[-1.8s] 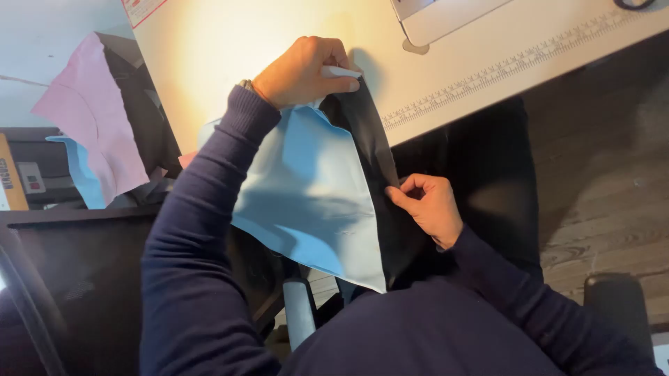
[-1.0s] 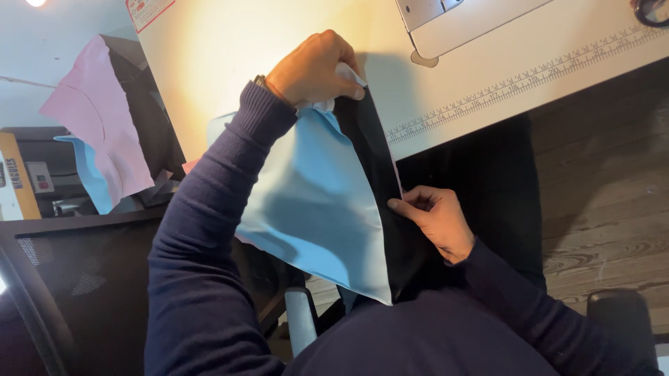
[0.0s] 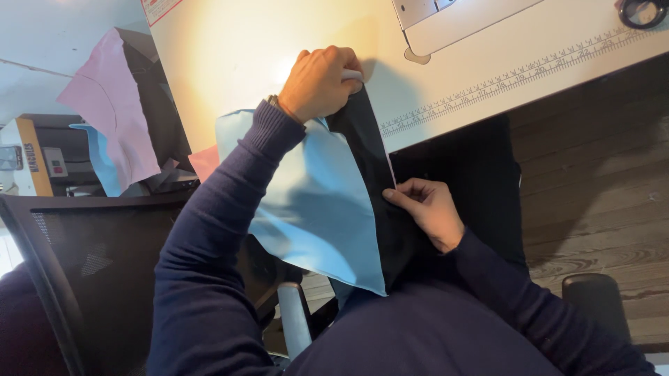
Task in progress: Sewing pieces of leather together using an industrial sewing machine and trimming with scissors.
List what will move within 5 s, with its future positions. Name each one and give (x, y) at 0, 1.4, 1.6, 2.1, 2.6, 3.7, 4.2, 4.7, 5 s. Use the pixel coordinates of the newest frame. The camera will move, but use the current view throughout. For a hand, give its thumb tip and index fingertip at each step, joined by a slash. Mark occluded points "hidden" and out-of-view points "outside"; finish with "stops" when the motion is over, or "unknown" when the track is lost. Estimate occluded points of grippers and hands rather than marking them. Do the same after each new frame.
blue, black and pink leather panels: (303, 188) (316, 183) (313, 159) (328, 154) (329, 149) (331, 149) (332, 144) (330, 144) (325, 139)
left hand: (353, 83)/(355, 75) (362, 82)/(362, 79) (372, 55)/(373, 48) (380, 41)/outside (389, 32)/outside (388, 39)/(385, 10) (385, 34)/(376, 18) (412, 70)/(389, 30) (400, 82)/(394, 31)
right hand: (389, 195)/(389, 197) (402, 187)/(399, 187) (390, 162)/(392, 162) (420, 160)/(420, 138) (421, 168)/(420, 143) (425, 163)/(427, 137) (429, 159)/(428, 136) stops

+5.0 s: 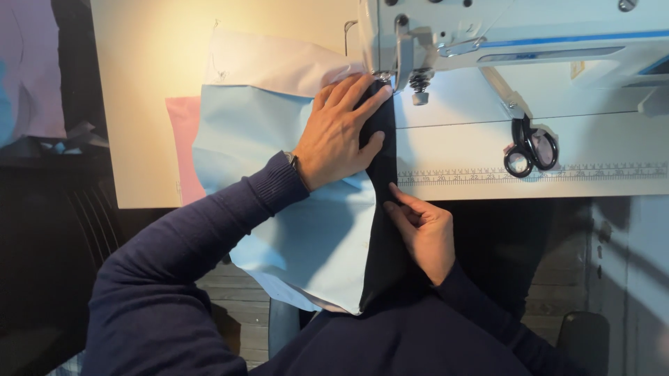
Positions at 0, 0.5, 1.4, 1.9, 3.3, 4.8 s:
blue, black and pink leather panels: (293, 169) (292, 173) (292, 173) (292, 171) (306, 163) (297, 160)
left hand: (378, 135)/(384, 88) (376, 141)/(385, 90) (379, 143)/(384, 94) (381, 153)/(381, 91) (365, 143)/(390, 104) (381, 137)/(383, 92)
right hand: (388, 207)/(391, 186) (388, 209)/(390, 186) (389, 217)/(393, 191) (388, 225)/(386, 221) (392, 206)/(386, 216) (389, 209)/(384, 218)

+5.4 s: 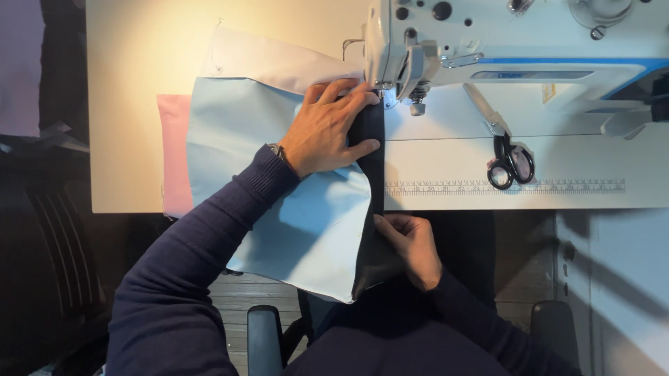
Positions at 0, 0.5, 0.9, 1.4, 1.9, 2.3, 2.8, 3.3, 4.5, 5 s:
blue, black and pink leather panels: (287, 165) (286, 163) (287, 163) (284, 165) (287, 162) (289, 157) (291, 145) (292, 136) (290, 130) (296, 131)
left hand: (372, 147)/(372, 103) (371, 147)/(371, 99) (372, 146)/(371, 95) (372, 148)/(369, 90) (373, 147)/(369, 91) (374, 139)/(370, 87) (374, 128)/(371, 63) (376, 117)/(372, 55) (369, 147)/(366, 53) unknown
right hand: (378, 220)/(371, 225) (556, 143)/(596, 125) (545, 158)/(568, 138) (551, 148)/(569, 128) (382, 243)/(394, 191) (365, 246)/(374, 190) (366, 239)/(374, 180) (366, 229)/(375, 172) (382, 242)/(380, 229) (387, 223)/(386, 231)

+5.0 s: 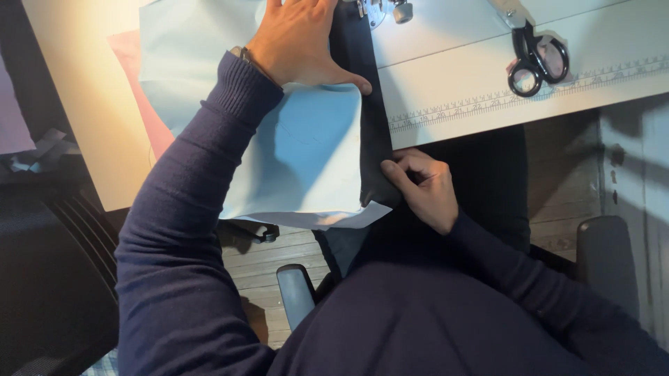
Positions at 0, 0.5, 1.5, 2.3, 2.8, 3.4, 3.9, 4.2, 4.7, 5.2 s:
blue, black and pink leather panels: (270, 84) (268, 80) (264, 85) (262, 80) (267, 82) (266, 87) (256, 85) (256, 88) (255, 96) (254, 87)
right hand: (388, 166)/(389, 175) (382, 172)/(374, 183) (380, 181)/(377, 189) (381, 175)/(379, 186) (383, 155)/(379, 166) (386, 155)/(385, 166) (380, 161)/(381, 171) (385, 168)/(394, 156) (383, 172)/(375, 155) (384, 166)/(377, 146)

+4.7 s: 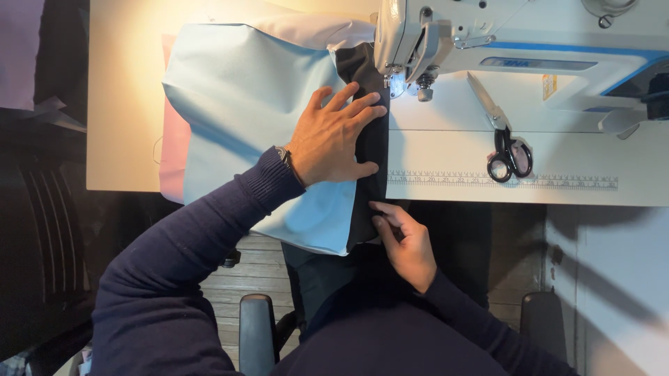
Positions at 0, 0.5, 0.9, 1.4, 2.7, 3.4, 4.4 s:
blue, black and pink leather panels: (280, 127) (282, 121) (283, 107) (285, 83) (291, 69) (293, 72) (286, 127)
left hand: (370, 169)/(378, 109) (371, 162)/(380, 103) (370, 151)/(377, 89) (371, 130)/(376, 60) (373, 106)/(377, 41) (375, 98)/(367, 46) (356, 211)/(364, 202)
right hand: (375, 221)/(371, 204) (377, 216)/(374, 197) (379, 211)/(377, 189) (383, 193)/(380, 185) (376, 199)/(386, 155) (373, 202)/(388, 151) (403, 198)/(389, 176)

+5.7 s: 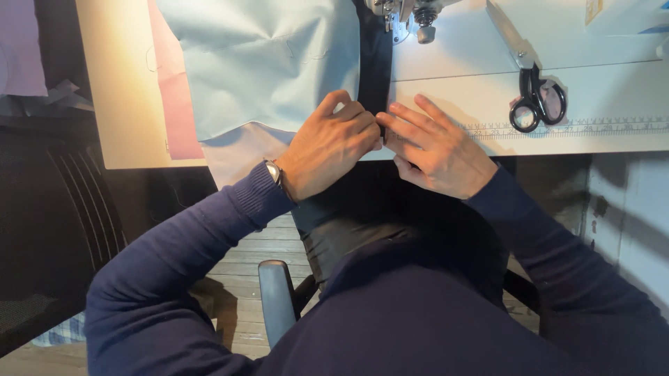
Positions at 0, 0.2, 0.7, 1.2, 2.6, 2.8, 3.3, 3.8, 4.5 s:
blue, black and pink leather panels: (277, 57) (277, 57) (282, 36) (272, 44) (286, 53) (294, 55) (287, 57) (295, 60) (296, 56)
left hand: (373, 145)/(370, 140) (379, 142)/(367, 130) (367, 108)/(339, 91) (360, 106)/(365, 63) (400, 77)/(373, 61) (386, 84)/(368, 68) (379, 80)/(359, 88) (389, 104)/(403, 52) (393, 110)/(393, 32)
right hand: (401, 155)/(390, 139) (405, 159)/(388, 136) (417, 160)/(399, 129) (416, 163)/(394, 130) (384, 166)/(363, 142) (377, 165)/(360, 144) (407, 156)/(406, 144) (412, 176)/(408, 131) (401, 186)/(406, 130)

